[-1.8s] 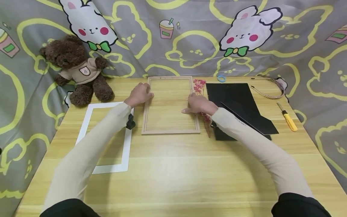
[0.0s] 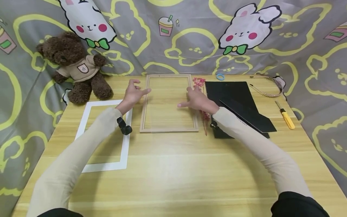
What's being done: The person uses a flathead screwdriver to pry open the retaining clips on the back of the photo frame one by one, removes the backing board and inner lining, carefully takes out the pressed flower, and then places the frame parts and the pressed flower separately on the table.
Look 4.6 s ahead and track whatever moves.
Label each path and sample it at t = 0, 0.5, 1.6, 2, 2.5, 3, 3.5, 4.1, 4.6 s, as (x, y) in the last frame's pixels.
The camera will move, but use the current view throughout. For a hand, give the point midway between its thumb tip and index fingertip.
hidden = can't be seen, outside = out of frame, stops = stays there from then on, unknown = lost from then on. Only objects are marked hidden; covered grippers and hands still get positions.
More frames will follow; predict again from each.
clear plastic sheet: (169, 101) (169, 101) (167, 108) (172, 115) (177, 128) (181, 149) (183, 164) (180, 167) (179, 168)
left hand: (145, 85) (150, 92) (141, 95) (139, 92) (146, 105) (140, 129) (142, 154) (156, 156) unknown
right hand: (183, 97) (185, 93) (189, 90) (196, 91) (196, 106) (216, 121) (220, 140) (215, 141) unknown

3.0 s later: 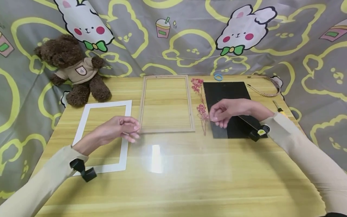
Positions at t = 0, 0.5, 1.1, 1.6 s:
clear plastic sheet: (180, 149) (182, 164) (179, 168) (178, 168)
left hand: (138, 130) (141, 156) (154, 157) unknown
right hand: (213, 121) (219, 140) (213, 141) unknown

